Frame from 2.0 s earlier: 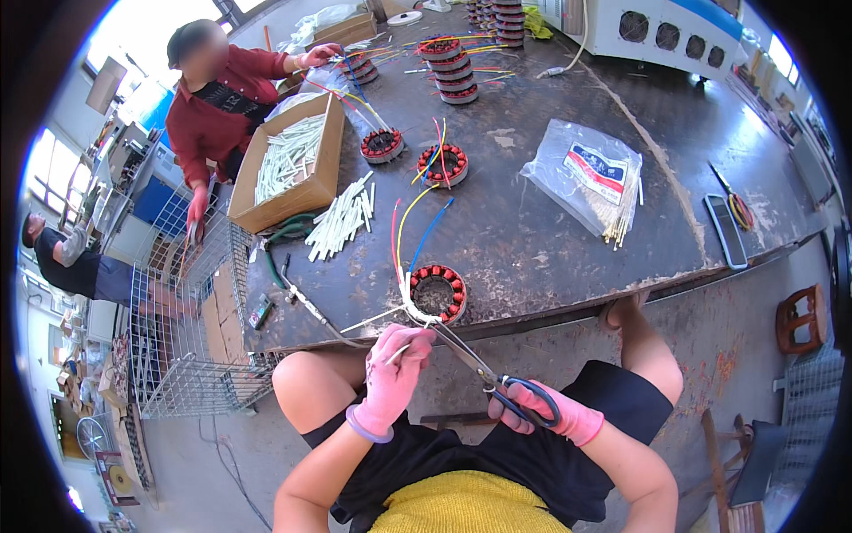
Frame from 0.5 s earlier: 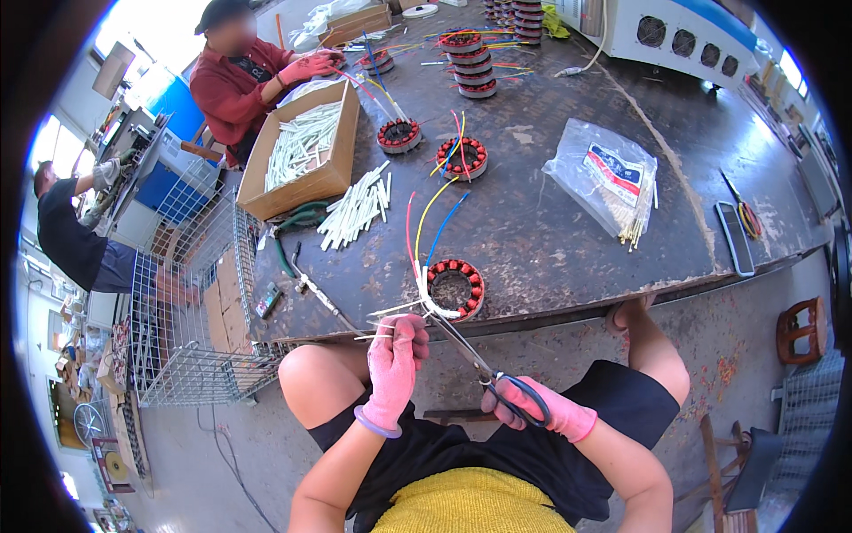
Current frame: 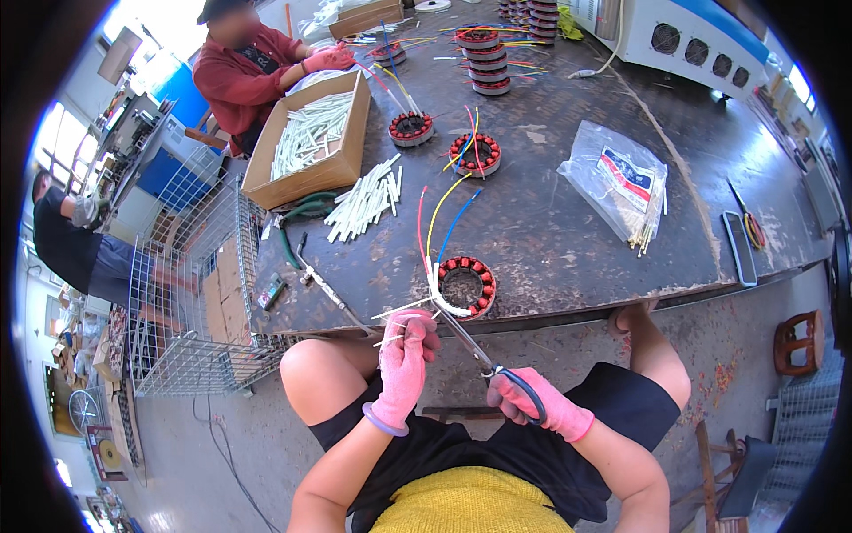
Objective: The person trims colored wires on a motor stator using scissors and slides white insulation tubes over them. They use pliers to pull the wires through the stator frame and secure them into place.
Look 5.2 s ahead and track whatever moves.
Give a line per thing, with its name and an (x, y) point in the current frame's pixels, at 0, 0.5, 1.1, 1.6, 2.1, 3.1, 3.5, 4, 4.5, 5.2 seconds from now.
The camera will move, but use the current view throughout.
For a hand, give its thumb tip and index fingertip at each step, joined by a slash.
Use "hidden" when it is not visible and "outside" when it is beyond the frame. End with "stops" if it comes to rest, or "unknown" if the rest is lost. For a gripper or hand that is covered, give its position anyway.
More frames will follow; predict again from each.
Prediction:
large dark-handled scissors: (493, 370) (480, 383) (470, 361) (597, 351) (708, 218) (697, 235) stops
red motor stator with tied leads: (463, 288) (463, 288) (463, 288) (463, 288) (463, 288) (269, 271) (234, 269) (229, 312) hidden hidden
red motor stator with colored wires: (475, 155) (475, 155) (475, 155) (475, 155) (475, 155) (475, 155) (475, 155) (475, 155) (493, 162) (486, 254)
bunch of white cable tie ends: (393, 336) (375, 318) (378, 320) (372, 327) hidden hidden hidden hidden hidden hidden
left hand: (413, 322)/(425, 321) (394, 292)/(416, 298) (395, 301)/(414, 310) (385, 304)/(408, 312) (225, 272)/(234, 260) (405, 354)/(423, 330) (249, 285)/(233, 273) (234, 325)/(214, 325) (299, 239)/(275, 190) (417, 211)/(392, 169)
right hand: (492, 381)/(489, 399) (492, 395)/(474, 418) (475, 366)/(463, 394) (578, 352)/(581, 355) (705, 226)/(717, 222) (443, 289)/(441, 267) (389, 303)/(381, 278) (398, 312)/(393, 296) (502, 153)/(517, 152) (474, 254)/(504, 256)

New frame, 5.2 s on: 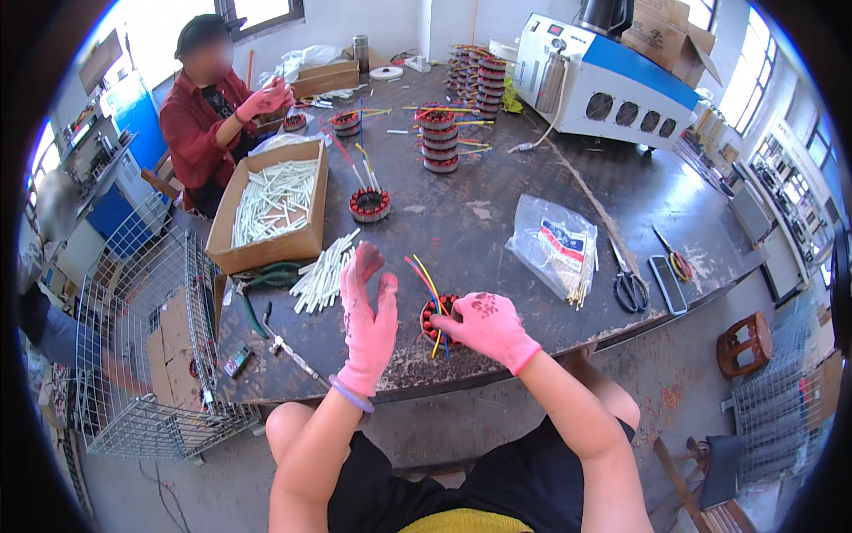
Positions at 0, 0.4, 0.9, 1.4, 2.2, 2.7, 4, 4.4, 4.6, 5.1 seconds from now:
left hand: (386, 284)/(366, 246) (410, 306)/(392, 283) (457, 352)/(454, 338) (457, 346)/(454, 332) (467, 344)/(457, 334) (478, 344)/(467, 333) (487, 333)/(505, 323) (503, 346)/(508, 328) (482, 340)/(490, 324) (492, 351)/(501, 334)
right hand: (435, 322)/(459, 322) (447, 316)/(446, 319) (466, 308)/(461, 306) (463, 314)/(458, 311) (483, 298)/(479, 294) (482, 301)/(475, 296) (246, 226)/(250, 222) (253, 239)/(251, 237) (284, 232)/(287, 229) (284, 233)/(308, 211)

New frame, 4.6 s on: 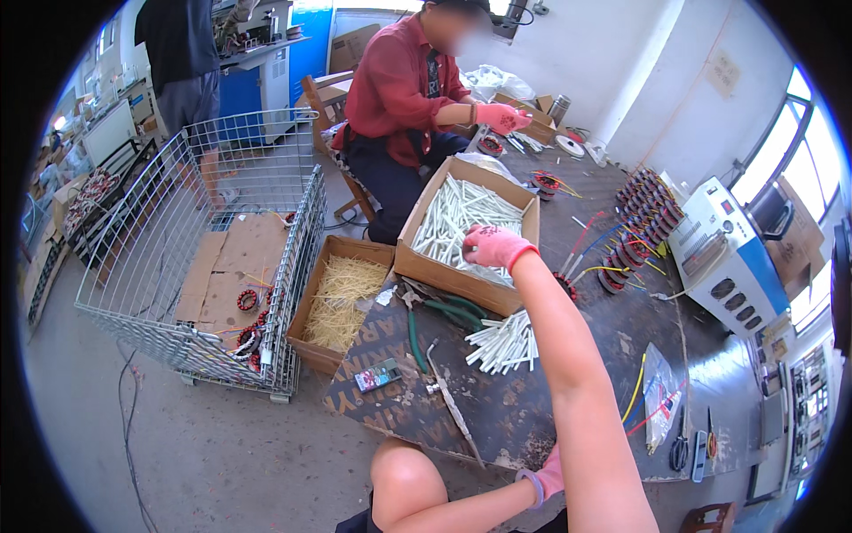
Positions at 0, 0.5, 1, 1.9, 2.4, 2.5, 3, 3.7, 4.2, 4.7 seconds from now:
bunch of white insulation tubes: hidden hidden (502, 254) (542, 214) (691, 398) (681, 416) (621, 433) (642, 441) (629, 446) (629, 448)
single white insulation tube: hidden hidden hidden hidden (753, 427) (725, 423) (660, 430) (668, 449) stops
left hand: (597, 457)/(601, 444) (594, 466)/(599, 453) (595, 467)/(601, 454) (580, 442)/(588, 428) (596, 442)/(594, 448) (600, 445)/(595, 450) (570, 447)/(580, 440) (597, 445)/(591, 450) stops
right hand: (467, 259)/(465, 255) (466, 260)/(492, 251) (486, 244)/(498, 239) (527, 215)/(526, 220) (691, 403)/(679, 399) (679, 418)/(672, 420) (618, 433)/(613, 433) (639, 445)/(636, 441) (624, 452)/(622, 448) (622, 452)/(620, 451)

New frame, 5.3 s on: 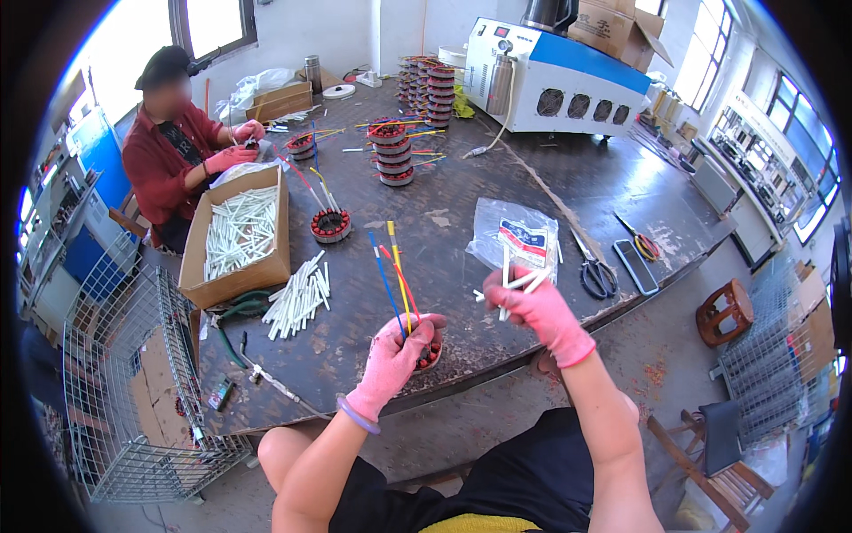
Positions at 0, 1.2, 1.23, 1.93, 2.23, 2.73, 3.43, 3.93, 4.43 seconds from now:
bunch of white insulation tubes: (514, 281) (464, 208) (463, 208) (480, 228) (453, 284) (477, 327) (468, 280) (441, 342) (426, 345)
left hand: (427, 324)/(439, 323) (433, 331)/(448, 334) (434, 332)/(448, 334) (433, 331)/(446, 332) (432, 330)/(445, 332) (429, 329)/(442, 328) (433, 330)/(446, 327) (426, 321)/(435, 308) (427, 310)/(434, 306)
right hand: (488, 291)/(489, 291) (431, 239)/(467, 241) (430, 242)/(464, 243) (451, 250)/(452, 253) (444, 304)/(441, 302) (461, 333)/(459, 333) (433, 291)/(429, 280) (422, 347)/(429, 337) (416, 354)/(422, 339)

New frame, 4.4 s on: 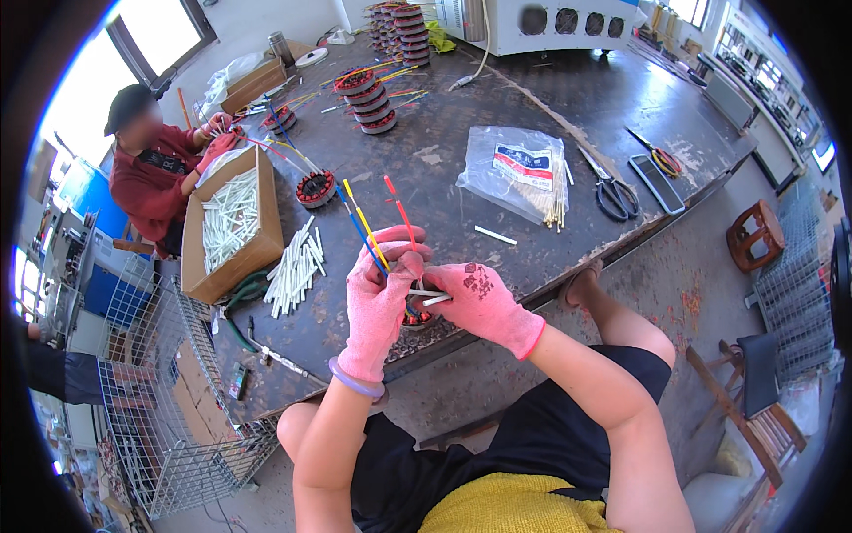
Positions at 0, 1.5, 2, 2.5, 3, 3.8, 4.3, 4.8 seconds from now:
bunch of white insulation tubes: (430, 296) (445, 219) (344, 181) (365, 238) (389, 253) (457, 289) (448, 302) (455, 301)
left hand: (416, 258)/(424, 253) (404, 282)/(393, 265) (413, 287)/(391, 298) (414, 287)/(391, 301) (419, 292)/(402, 294) (431, 247)/(447, 243) (420, 243)/(436, 244) (414, 239)/(431, 243)
right hand: (421, 306)/(426, 289) (411, 205)/(401, 215) (303, 190)/(312, 184) (333, 262)/(355, 246) (376, 270)/(373, 245) (441, 297)/(449, 285) (434, 306)/(443, 293) (439, 312)/(446, 297)

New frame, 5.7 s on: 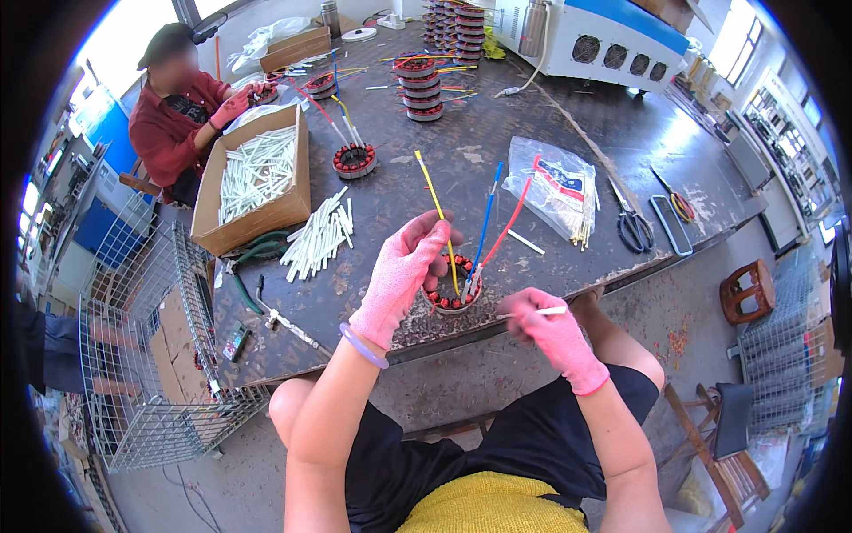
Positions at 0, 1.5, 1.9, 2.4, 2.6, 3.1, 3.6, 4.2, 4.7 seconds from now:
red motor stator with colored wires: (453, 285) (461, 293) hidden hidden hidden hidden (478, 266) (452, 291) (445, 282)
bunch of white insulation tubes: (550, 310) (528, 180) (496, 218) hidden hidden hidden (460, 246) (447, 263) (420, 274)
left hand: (440, 221)/(447, 218) (473, 274)/(477, 252) (487, 286)/(464, 200) (500, 250)/(508, 239) (505, 247)/(511, 238) (488, 287)/(475, 258) (462, 287)/(459, 270) (442, 280)/(434, 274) (441, 288)/(443, 284)
right hand: (514, 301)/(500, 311) (488, 213)/(485, 204) (476, 250)/(473, 227) (465, 290)/(473, 265) (464, 291)/(473, 267) (461, 303)/(472, 272) (466, 301)/(472, 252) (457, 318)/(463, 272) (469, 307)/(447, 258)

